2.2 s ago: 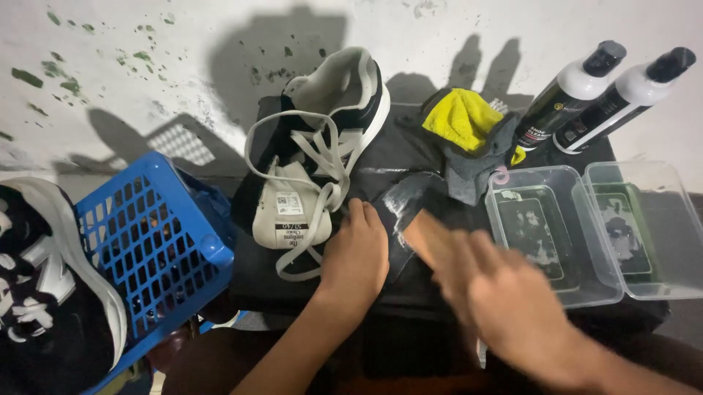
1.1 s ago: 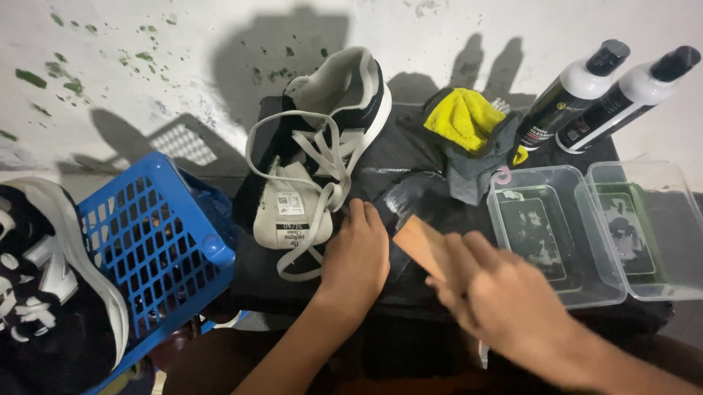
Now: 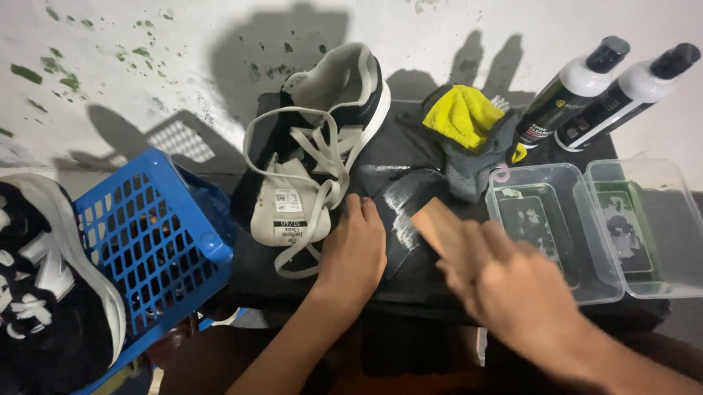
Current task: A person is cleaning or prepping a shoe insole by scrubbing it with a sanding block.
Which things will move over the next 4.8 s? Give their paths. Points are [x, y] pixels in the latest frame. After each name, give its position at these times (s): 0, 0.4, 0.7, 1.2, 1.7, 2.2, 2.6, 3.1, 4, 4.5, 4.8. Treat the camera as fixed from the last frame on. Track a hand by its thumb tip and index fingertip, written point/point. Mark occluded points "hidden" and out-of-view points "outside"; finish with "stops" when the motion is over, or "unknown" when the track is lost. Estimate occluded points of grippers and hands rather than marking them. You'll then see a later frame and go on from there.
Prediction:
wooden block brush: [442, 230] [428, 247] [426, 253] [450, 228] [426, 247] [433, 222] [415, 235] [429, 211] [433, 197] [419, 203] [422, 204]
left hand: [369, 243]/[364, 201] [366, 236]/[365, 203] [361, 233]/[366, 215] [365, 237]/[367, 214] [363, 236]/[368, 218] [367, 241]/[368, 215] [363, 233]/[369, 220] [368, 241]/[368, 215] stops
right hand: [447, 271]/[462, 226] [436, 283]/[453, 236] [433, 293]/[450, 246] [457, 269]/[474, 227] [431, 288]/[447, 241] [429, 261]/[452, 220] [410, 275]/[435, 236] [424, 247]/[450, 206] [438, 242]/[456, 192] [420, 245]/[438, 198] [429, 240]/[446, 192]

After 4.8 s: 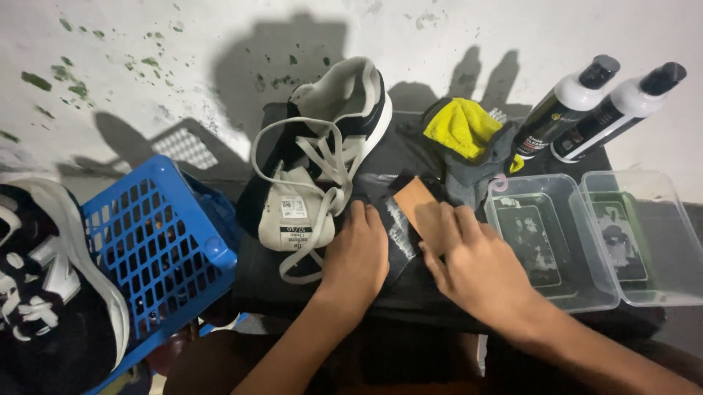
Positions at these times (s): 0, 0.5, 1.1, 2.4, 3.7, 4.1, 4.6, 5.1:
wooden block brush: [423, 210] [435, 193] [409, 208] [411, 211] [410, 208] [415, 206] [425, 200] [412, 212]
left hand: [365, 243]/[368, 218] [370, 240]/[363, 210] [370, 232]/[363, 209] [380, 225]/[357, 217] [393, 260]/[360, 229] [387, 246]/[363, 216] [406, 255]/[377, 224] [404, 269]/[379, 222]
right hand: [429, 245]/[445, 199] [436, 231]/[452, 190] [420, 248]/[426, 203] [421, 246]/[428, 207] [419, 241]/[427, 201] [422, 238]/[433, 198] [428, 231]/[442, 189] [414, 244]/[426, 201]

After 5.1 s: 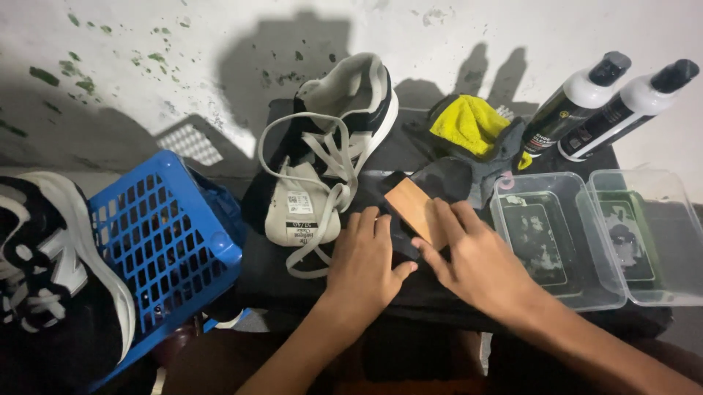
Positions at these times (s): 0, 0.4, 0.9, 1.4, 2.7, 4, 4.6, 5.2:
wooden block brush: [417, 211] [416, 201] [412, 208] [424, 196] [428, 197] [438, 192] [438, 184] [439, 193]
left hand: [409, 268]/[384, 220] [409, 266]/[383, 227] [413, 268]/[384, 238] [413, 266]/[384, 233] stops
right hand: [420, 242]/[432, 200] [425, 235]/[431, 194] [423, 246]/[426, 199] [434, 228]/[438, 183] [438, 235]/[447, 191] [449, 237]/[455, 190] [452, 228]/[455, 181] [453, 238]/[458, 188]

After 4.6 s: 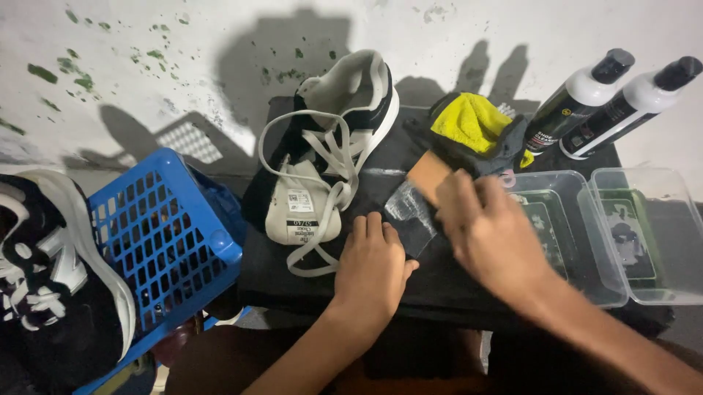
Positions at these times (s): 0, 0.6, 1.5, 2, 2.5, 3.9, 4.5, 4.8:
wooden block brush: [439, 182] [441, 191] [438, 196] [421, 220] [430, 205] [412, 229] [414, 220] [414, 227]
right hand: [453, 226]/[457, 179] [454, 236]/[459, 186] [441, 232]/[454, 188] [427, 253]/[439, 208] [435, 237]/[444, 203] [415, 263]/[427, 215] [417, 255]/[425, 208] [423, 256]/[428, 208]

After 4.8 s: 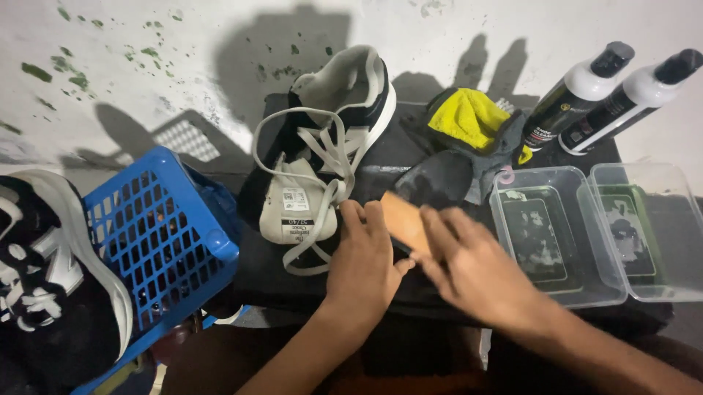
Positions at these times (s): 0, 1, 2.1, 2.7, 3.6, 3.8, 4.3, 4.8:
wooden block brush: [410, 224] [417, 217] [440, 206] [462, 191] [446, 199] [424, 220] [436, 202] [423, 217]
dark shoe insole: [414, 202] [413, 199] [413, 188] [427, 176] [418, 182] stops
left hand: [415, 263]/[376, 219] [413, 265]/[377, 218] [404, 249]/[383, 188] [415, 228]/[405, 167] [408, 240]/[386, 203] [407, 244]/[387, 210] stops
right hand: [418, 253]/[424, 204] [428, 257]/[436, 206] [450, 244]/[463, 193] [469, 229]/[487, 176] [450, 232]/[465, 189] [434, 252]/[440, 207] [441, 237]/[454, 193] [431, 249]/[440, 204]

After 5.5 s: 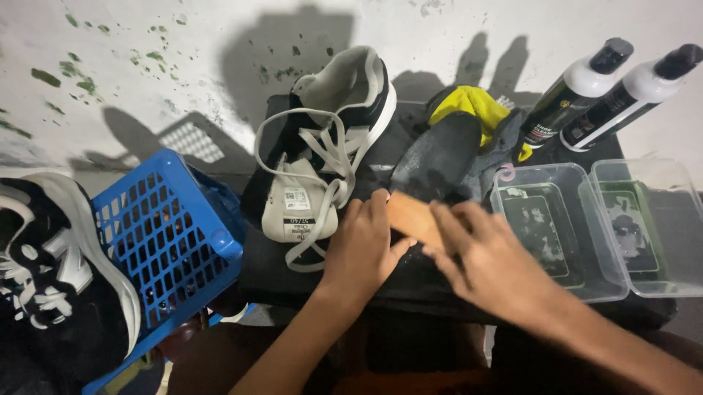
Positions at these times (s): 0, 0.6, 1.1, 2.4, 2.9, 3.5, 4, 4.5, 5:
wooden block brush: [421, 221] [418, 217] [421, 212] [419, 209] [436, 203] [433, 217] [422, 241] [441, 219] [432, 239]
left hand: [411, 246]/[385, 201] [412, 247]/[383, 197] [412, 245]/[383, 185] [414, 247]/[383, 185] [374, 216]/[386, 211] [374, 210]/[379, 221] [377, 210]/[389, 211] [378, 211]/[391, 211] [380, 207]/[393, 207]
right hand: [430, 256]/[432, 204] [426, 251]/[432, 200] [432, 244]/[436, 197] [424, 241]/[434, 193] [448, 244]/[455, 191] [442, 250]/[451, 206] [440, 277]/[434, 227] [463, 260]/[455, 213] [455, 274]/[446, 224]

